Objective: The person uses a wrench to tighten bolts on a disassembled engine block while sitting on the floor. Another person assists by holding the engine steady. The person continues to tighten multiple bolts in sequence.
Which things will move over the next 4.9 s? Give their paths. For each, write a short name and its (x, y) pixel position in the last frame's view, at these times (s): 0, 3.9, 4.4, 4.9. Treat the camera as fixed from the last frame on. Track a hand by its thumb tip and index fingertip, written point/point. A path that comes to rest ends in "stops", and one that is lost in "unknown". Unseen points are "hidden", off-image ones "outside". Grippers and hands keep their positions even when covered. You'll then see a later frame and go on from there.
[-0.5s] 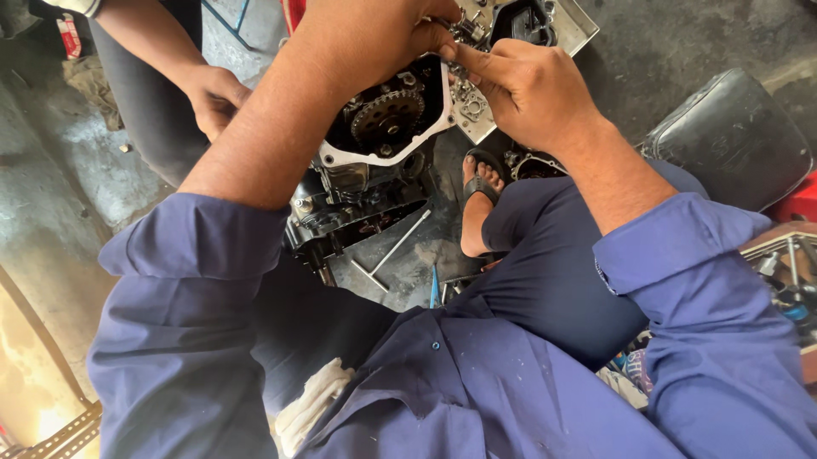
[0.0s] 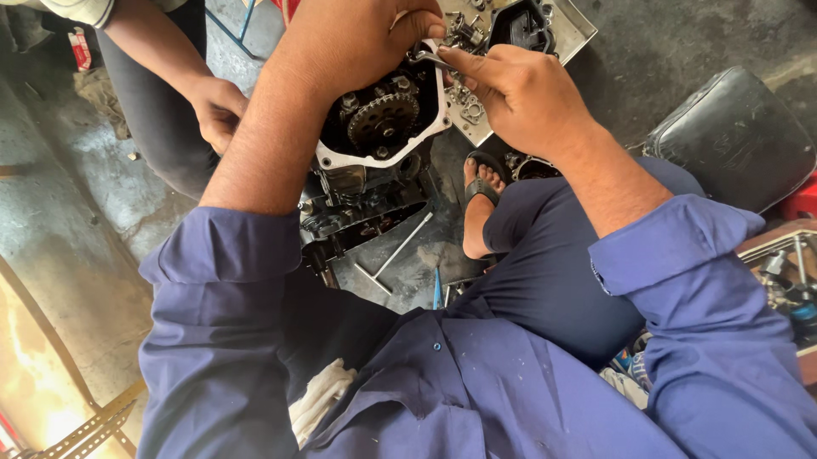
silver ring wrench: (454, 69) (454, 69) (456, 69) (442, 88)
right hand: (468, 81)/(441, 56) (457, 79)/(434, 55) (459, 79)/(438, 54) (453, 125)/(448, 72)

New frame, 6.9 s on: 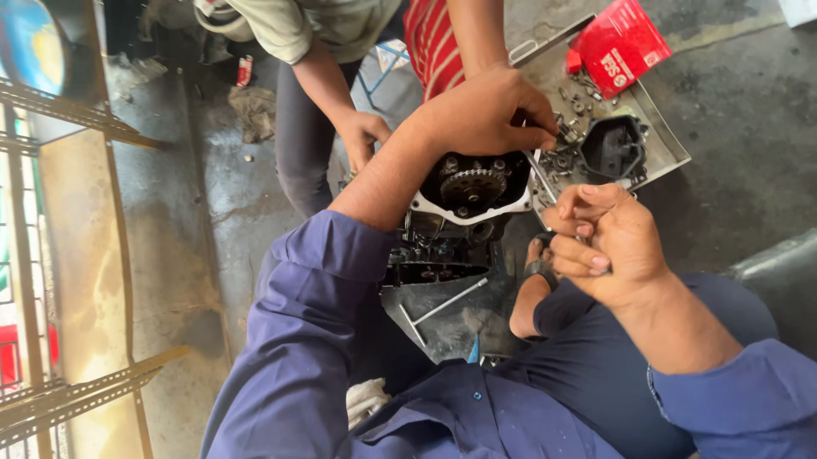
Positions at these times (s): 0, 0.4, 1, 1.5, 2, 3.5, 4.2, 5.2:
silver ring wrench: (551, 194) (544, 198) (557, 195) (565, 196) (557, 173) (537, 132) (558, 181) (558, 188)
left hand: (549, 143)/(550, 133) (550, 142)/(556, 133) (565, 141)/(566, 132) (571, 134)/(574, 129) (558, 50)/(537, 91) (494, 34)/(497, 53) (551, 96)/(547, 82) (579, 130)/(566, 114)
right hand: (590, 189)/(574, 216) (565, 181)/(564, 219) (590, 166)/(575, 210) (590, 168)/(589, 211) (613, 130)/(561, 149) (546, 122)/(537, 109) (568, 203)/(563, 168) (567, 236)/(570, 173)

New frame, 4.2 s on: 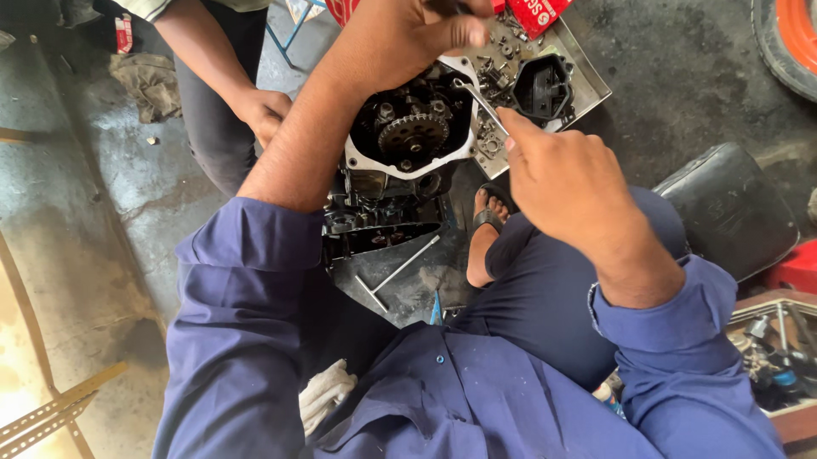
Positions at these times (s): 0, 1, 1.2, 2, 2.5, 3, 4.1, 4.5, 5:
silver ring wrench: (498, 121) (499, 129) (497, 123) (498, 119) (497, 113) (501, 108) (504, 110) (502, 102) (503, 104)
left hand: (483, 28)/(477, 13) (513, 65)/(499, 49) (504, 55)/(505, 46) (479, 80)/(497, 67) (476, 71)/(489, 56) (481, 72)/(498, 59) (490, 81)/(486, 55) (488, 67)/(497, 55) (486, 70)/(494, 59)
right hand: (510, 143)/(502, 107) (511, 177)/(509, 112) (518, 175)/(508, 115) (518, 145)/(494, 100) (510, 139)/(492, 99) (534, 127)/(493, 91) (525, 132)/(498, 93) stops

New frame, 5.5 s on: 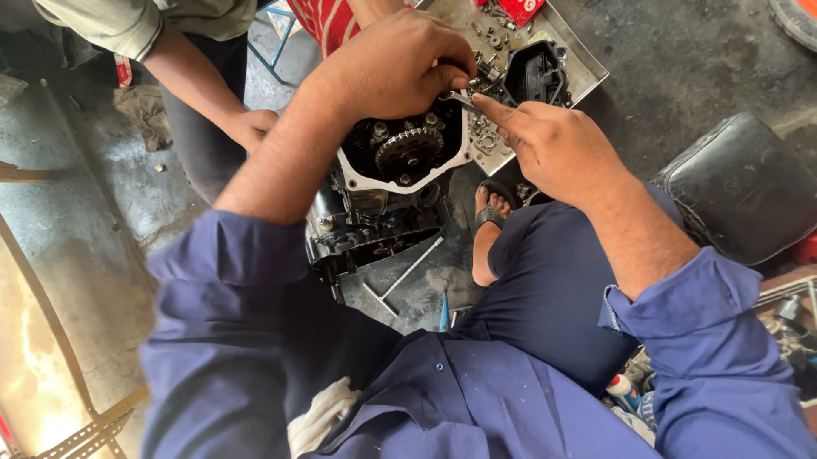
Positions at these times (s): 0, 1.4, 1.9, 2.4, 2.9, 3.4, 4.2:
silver ring wrench: (484, 111) (483, 114) (484, 114) (483, 115) (485, 119) (486, 126) (469, 152)
left hand: (463, 81)/(464, 70) (466, 70)/(426, 72) (468, 77)/(433, 73) (448, 82)/(441, 74) (442, 84)/(434, 70) (439, 85)/(430, 75) (432, 92)/(417, 88)
right hand: (507, 133)/(474, 97) (498, 131)/(469, 97) (501, 130)/(470, 97) (499, 131)/(471, 98) (499, 128)/(468, 96) (495, 134)/(471, 98) (485, 152)/(454, 129)

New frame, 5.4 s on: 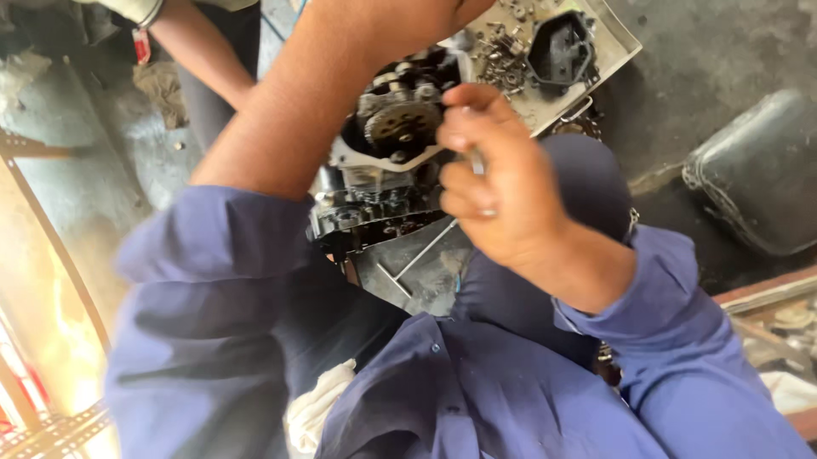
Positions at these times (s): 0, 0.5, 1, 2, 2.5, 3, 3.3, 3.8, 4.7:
silver ring wrench: (472, 153) (479, 122) (490, 116) (496, 88) (487, 121) (448, 147) (442, 141) (428, 135) (435, 145)
right hand: (461, 122)/(459, 102) (490, 125)/(471, 117) (504, 109)/(486, 78) (505, 87)/(498, 116) (493, 116)/(460, 92) (442, 130)/(441, 95) (444, 153)/(440, 166) (424, 141)/(424, 176) (426, 115)/(431, 63)

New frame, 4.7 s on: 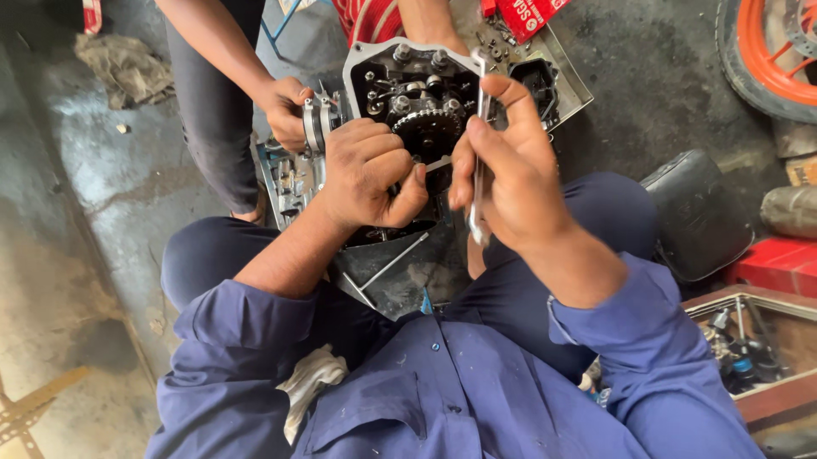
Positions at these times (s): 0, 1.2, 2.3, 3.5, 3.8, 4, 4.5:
silver ring wrench: (480, 148) (492, 103) (476, 85) (510, 113) (517, 140) (522, 144) (516, 156)
left hand: (420, 167)/(387, 181) (428, 195)/(385, 197) (417, 175)/(383, 184) (419, 179)/(385, 190) stops
right hand: (479, 120)/(487, 75) (477, 99)/(471, 88) (478, 82)/(467, 73) (502, 96)/(496, 121) (501, 105)/(496, 136) (502, 106)/(496, 140) (511, 123)/(500, 126)

